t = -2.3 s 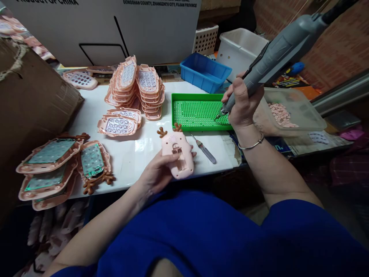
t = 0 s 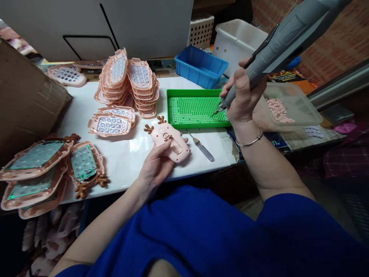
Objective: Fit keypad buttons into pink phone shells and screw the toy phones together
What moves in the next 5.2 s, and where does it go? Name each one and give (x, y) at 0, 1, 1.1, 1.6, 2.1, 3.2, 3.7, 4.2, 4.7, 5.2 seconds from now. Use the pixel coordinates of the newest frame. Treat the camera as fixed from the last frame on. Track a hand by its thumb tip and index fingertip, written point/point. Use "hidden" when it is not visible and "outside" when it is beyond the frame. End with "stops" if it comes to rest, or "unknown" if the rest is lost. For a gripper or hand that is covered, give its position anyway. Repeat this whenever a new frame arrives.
gray electric screwdriver: (277, 48) (233, 102) (229, 99) (230, 97) (249, 68) stops
pink reindeer toy phone: (171, 143) (168, 142) (168, 142) (168, 141) (147, 138) (76, 187) (119, 179) (117, 178) (5, 275) hidden
small gray-handled metal tool: (202, 148) (202, 148) (202, 148) (202, 148) (202, 148) (201, 147) (255, 123) hidden hidden hidden
left hand: (173, 140)/(172, 127) (169, 138)/(169, 129) (169, 137)/(170, 129) (169, 137)/(169, 126) (141, 134)/(142, 120) (77, 177)/(77, 165) (126, 170)/(118, 157) (107, 168)/(112, 160) (0, 276)/(33, 235) (25, 248)/(19, 252)

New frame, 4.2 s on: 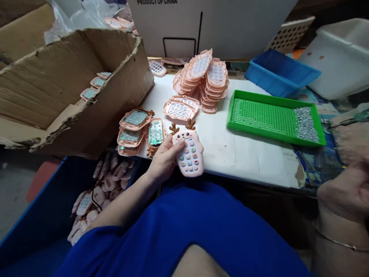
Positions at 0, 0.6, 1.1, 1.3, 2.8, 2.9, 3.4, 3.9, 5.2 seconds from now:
pink reindeer toy phone: (188, 152) (117, 181) hidden hidden hidden hidden hidden hidden hidden
pink antlered back shell with circuit board: (156, 132) (156, 132) (156, 132) (157, 133) (210, 155) (207, 151) (181, 104) (174, 108) (212, 148)
pink front shell with keypad: (180, 111) (180, 111) (180, 111) (180, 111) (180, 111) (180, 111) (180, 111) (176, 115) (214, 156)
left hand: (189, 140)/(184, 137) (119, 180)/(128, 167) (109, 174)/(105, 175) (135, 177)/(143, 173) (193, 147)/(187, 129) (194, 144)/(188, 126) (182, 128)/(179, 131) (183, 130)/(181, 134) (206, 151)/(210, 134)

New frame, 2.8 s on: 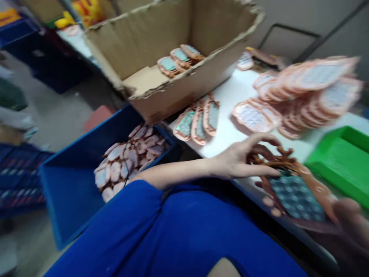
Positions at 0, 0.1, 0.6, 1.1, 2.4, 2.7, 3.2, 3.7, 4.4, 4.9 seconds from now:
pink antlered back shell with circuit board: (297, 196) (300, 191) (277, 114) (248, 113) (309, 190) (309, 196) (299, 177) (326, 178) (328, 181) (339, 185)
pink front shell with keypad: (254, 118) (254, 118) (254, 118) (245, 121) (300, 199) (302, 208) (294, 192) hidden hidden hidden
left hand: (278, 174)/(280, 149) (282, 172)/(280, 146) (267, 144)/(254, 143) (266, 146)/(255, 147) (297, 189)/(308, 170) (302, 189)/(304, 175) (306, 188)/(286, 157) (336, 155)/(313, 150) (327, 165)/(336, 166) (342, 178)/(350, 172)
right hand: (320, 176)/(269, 169) (332, 182)/(270, 171) (263, 127)/(274, 96) (241, 123)/(243, 105) (329, 191)/(315, 164) (330, 185)/(309, 180) (318, 191)/(307, 186) (362, 192)/(316, 188) (318, 208)/(322, 198) (331, 215)/(331, 205)

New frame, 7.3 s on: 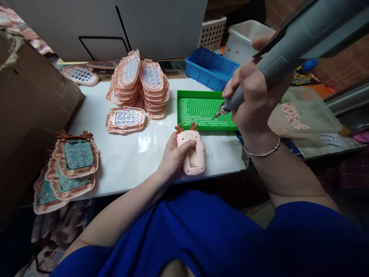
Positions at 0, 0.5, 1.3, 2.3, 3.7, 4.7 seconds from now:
gray electric screwdriver: (288, 52) (279, 50) (291, 42) (278, 68) (298, 53) (261, 69)
left hand: (198, 140)/(187, 134) (199, 140)/(188, 134) (199, 141)/(187, 135) (198, 144)/(189, 137) (202, 148)/(194, 138) (201, 146)/(194, 137)
right hand: (243, 68)/(255, 50) (233, 76)/(242, 68) (244, 64)/(255, 57) (206, 114)/(214, 103) (264, 53)/(262, 46) (209, 92)/(217, 75)

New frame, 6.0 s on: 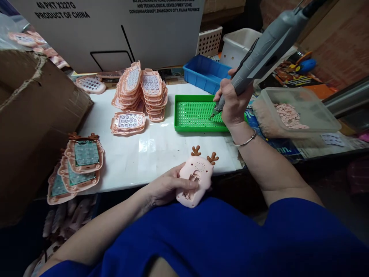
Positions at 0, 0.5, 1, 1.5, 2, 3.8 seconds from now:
gray electric screwdriver: (262, 54) (270, 59) (229, 88) (266, 64) (254, 54) (248, 80)
pink antlered back shell with circuit board: (194, 182) (174, 142) (172, 142) (172, 142) (173, 141) (155, 140)
left hand: (200, 182)/(205, 168) (173, 139)/(173, 131) (173, 139)/(172, 130) (175, 139)/(172, 130) (177, 141)/(173, 131) (156, 138)/(151, 126)
right hand: (221, 82)/(224, 74) (230, 69)/(237, 65) (183, 123)/(193, 110) (222, 78)/(230, 70) (215, 73)/(224, 73) (179, 153)/(176, 115)

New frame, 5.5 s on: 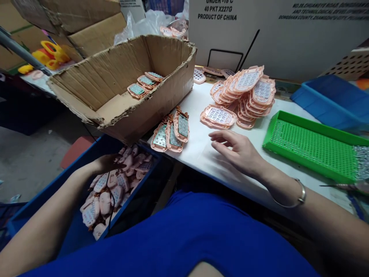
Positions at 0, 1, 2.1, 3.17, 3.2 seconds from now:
pink antlered back shell with circuit board: (182, 125) (230, 147) (214, 116) (241, 149) (241, 150)
pink front shell with keypad: (219, 116) (219, 116) (214, 123) (247, 161) (247, 161)
left hand: (133, 166)/(129, 163) (225, 140)/(217, 139) (221, 134)/(216, 135) (232, 151)/(245, 140) (231, 152)/(245, 141)
right hand: (211, 142)/(206, 138) (230, 146)/(224, 131) (206, 122)/(208, 105) (231, 165)/(258, 138) (231, 165)/(259, 139)

